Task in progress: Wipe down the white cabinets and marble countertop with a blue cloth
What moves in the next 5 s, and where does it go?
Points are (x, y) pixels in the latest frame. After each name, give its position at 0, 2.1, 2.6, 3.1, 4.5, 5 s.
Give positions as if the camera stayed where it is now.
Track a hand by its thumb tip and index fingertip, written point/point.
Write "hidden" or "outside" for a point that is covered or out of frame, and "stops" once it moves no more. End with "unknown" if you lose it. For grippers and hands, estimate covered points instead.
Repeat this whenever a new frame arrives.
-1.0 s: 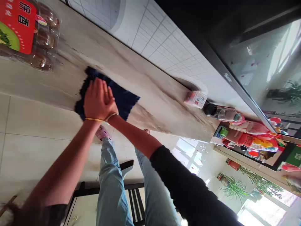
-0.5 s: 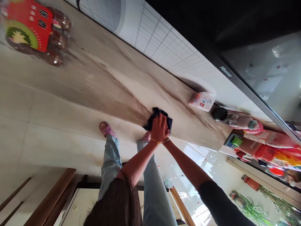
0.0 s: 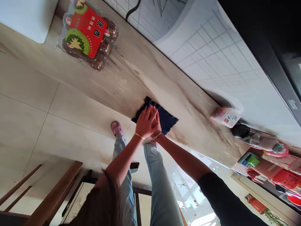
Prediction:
dark blue cloth: (158, 117) (140, 111) (152, 120) (147, 111) (163, 122) (196, 108)
left hand: (158, 123)/(156, 109) (142, 116)/(130, 101) (162, 131)/(153, 115) (141, 113)/(130, 100) (173, 131)/(169, 116) (204, 102)/(207, 93)

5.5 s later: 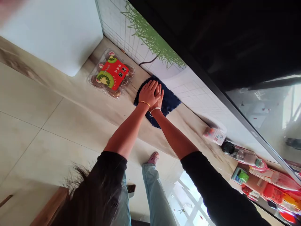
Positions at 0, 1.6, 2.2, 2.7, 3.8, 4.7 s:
dark blue cloth: (160, 100) (174, 142) (150, 119) (136, 118) (149, 127) (146, 89)
clear plastic kiwi box with red label: (112, 73) (115, 78) (153, 87) (188, 121) (187, 127) (187, 127)
left hand: (160, 93)/(158, 82) (112, 84)/(104, 83) (149, 94)/(139, 88) (186, 126)/(175, 119) (162, 126)/(163, 118) (133, 67)/(133, 62)
right hand: (149, 94)/(154, 84) (175, 139)/(180, 134) (133, 110)/(138, 101) (118, 121)/(120, 109) unknown

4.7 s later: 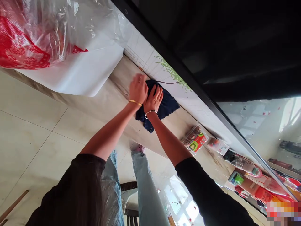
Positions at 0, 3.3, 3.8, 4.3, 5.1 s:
dark blue cloth: (160, 105) (142, 116) (132, 113) (110, 137) (153, 163)
left hand: (150, 86)/(150, 81) (159, 120)/(163, 110) (134, 118)/(136, 107) (117, 146)/(106, 134) (156, 176)/(158, 174)

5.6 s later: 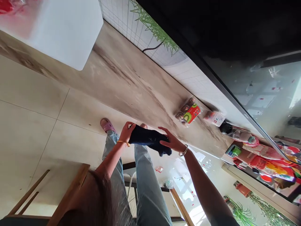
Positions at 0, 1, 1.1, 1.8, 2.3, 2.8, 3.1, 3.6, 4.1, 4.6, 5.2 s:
dark blue cloth: (150, 139) (143, 96) (136, 80) (147, 118) (96, 91) (146, 115) (161, 100) (121, 55) (112, 66) (107, 96) (81, 85)
right hand: (160, 140)/(158, 128) (143, 94)/(147, 83) (138, 79)/(142, 68) (146, 124)/(147, 116) (89, 97)/(81, 86) (148, 118)/(148, 108) (161, 101)/(165, 93) (124, 58)/(129, 47) (109, 68)/(108, 51) (108, 105)/(102, 93) (86, 92)/(80, 81)

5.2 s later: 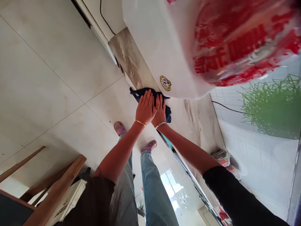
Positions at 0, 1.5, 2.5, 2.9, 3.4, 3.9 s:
dark blue cloth: (153, 103) (151, 99) (125, 53) (123, 54) stops
black cable: (105, 21) (105, 21) (105, 21) (105, 21) outside outside
left hand: (155, 106)/(153, 94) (152, 108)/(152, 96) (118, 53)/(119, 43) (111, 46)/(112, 48) outside outside
right hand: (151, 109)/(152, 98) (151, 109)/(151, 100) (119, 61)/(119, 50) (115, 60)/(115, 56) (112, 46)/(110, 50) (110, 46)/(110, 48)

